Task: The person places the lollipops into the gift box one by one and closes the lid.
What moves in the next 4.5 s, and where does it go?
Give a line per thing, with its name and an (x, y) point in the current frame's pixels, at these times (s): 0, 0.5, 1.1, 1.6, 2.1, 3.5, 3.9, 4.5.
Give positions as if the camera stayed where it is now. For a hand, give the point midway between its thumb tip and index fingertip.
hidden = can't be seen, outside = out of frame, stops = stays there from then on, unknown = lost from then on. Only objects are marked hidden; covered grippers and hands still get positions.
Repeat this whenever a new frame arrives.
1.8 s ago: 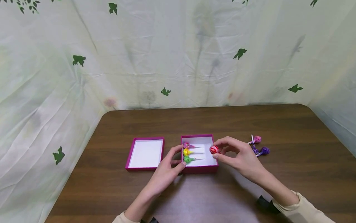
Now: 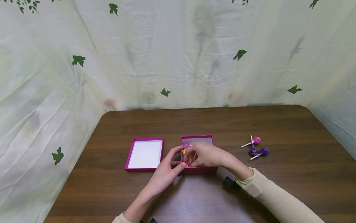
purple lollipop: (253, 151) (253, 151) (253, 151) hidden hidden (245, 150) (244, 148) (242, 147)
right hand: (183, 165) (185, 164) (185, 155) (204, 151) (230, 151) (240, 150) (236, 150) (234, 150)

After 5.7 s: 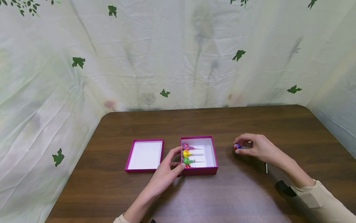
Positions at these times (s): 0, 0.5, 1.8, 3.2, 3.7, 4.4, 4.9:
purple lollipop: (238, 146) (232, 145) (205, 143) (193, 148) stops
right hand: (230, 149) (225, 147) (199, 144) (187, 150) stops

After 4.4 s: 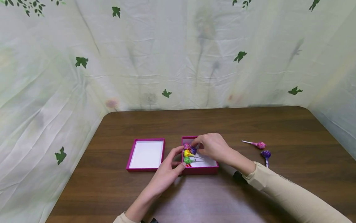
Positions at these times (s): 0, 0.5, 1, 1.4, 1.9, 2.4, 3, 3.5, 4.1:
pink lollipop: (260, 145) (260, 145) (260, 145) (259, 145) (259, 145) (258, 145) (256, 145) (255, 146) (251, 143)
right hand: (190, 148) (188, 148) (195, 146) (214, 144) (239, 140) (247, 142) (246, 144) (247, 144) (244, 144)

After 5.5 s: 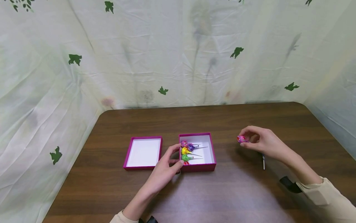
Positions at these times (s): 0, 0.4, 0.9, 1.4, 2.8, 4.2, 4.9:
pink lollipop: (242, 139) (236, 138) (226, 137) (210, 137) (192, 152) (192, 155) (192, 155)
right hand: (235, 142) (229, 141) (220, 140) (205, 139) (187, 154) stops

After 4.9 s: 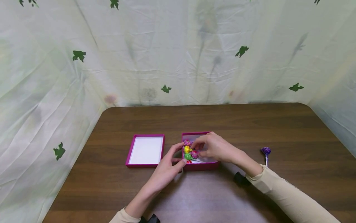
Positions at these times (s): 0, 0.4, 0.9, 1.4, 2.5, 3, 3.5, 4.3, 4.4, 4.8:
purple lollipop: (266, 151) (266, 151) hidden hidden (263, 151) (259, 151) (249, 145) (229, 140) (225, 140) (209, 145)
right hand: (190, 152) (195, 144) (219, 140) (246, 145) (257, 152) (250, 152) (241, 146) (223, 142) (219, 142) (203, 147)

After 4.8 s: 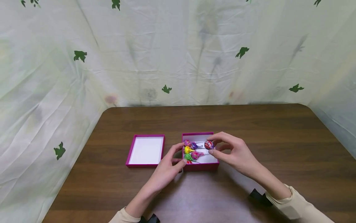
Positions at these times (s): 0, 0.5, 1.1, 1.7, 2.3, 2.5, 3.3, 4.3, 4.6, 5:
purple lollipop: (209, 145) (200, 154) (196, 159) stops
left hand: (181, 152) (181, 152) (181, 152) (181, 152) (181, 152) (181, 152) (161, 150) (126, 147) (127, 151) (122, 153)
right hand: (203, 147) (193, 156) (192, 159) (194, 159) (192, 158) (192, 156) (180, 149) (153, 152) (153, 153) (151, 158)

